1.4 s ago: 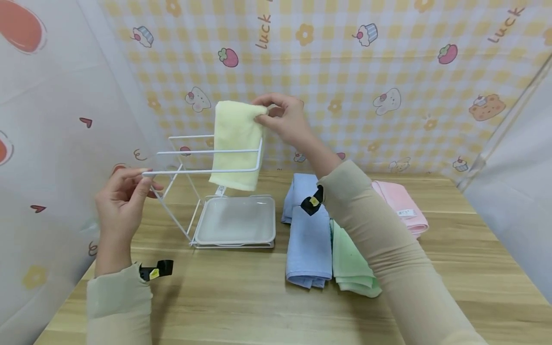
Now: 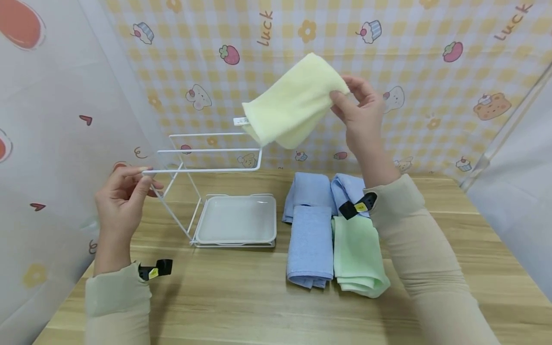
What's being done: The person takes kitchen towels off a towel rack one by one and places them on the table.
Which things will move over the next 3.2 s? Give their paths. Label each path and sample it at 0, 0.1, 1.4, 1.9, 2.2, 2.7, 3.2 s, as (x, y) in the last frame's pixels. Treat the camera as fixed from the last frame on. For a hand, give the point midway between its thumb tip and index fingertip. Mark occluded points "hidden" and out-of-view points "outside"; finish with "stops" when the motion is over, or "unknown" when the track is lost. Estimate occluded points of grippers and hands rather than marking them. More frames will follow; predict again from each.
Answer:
pale yellow towel: (293, 102) (299, 102) (391, 178) (410, 209) (424, 227) (432, 258) (409, 259)
right hand: (332, 84) (337, 83) (424, 150) (440, 176) (449, 191) (448, 214) (414, 219)

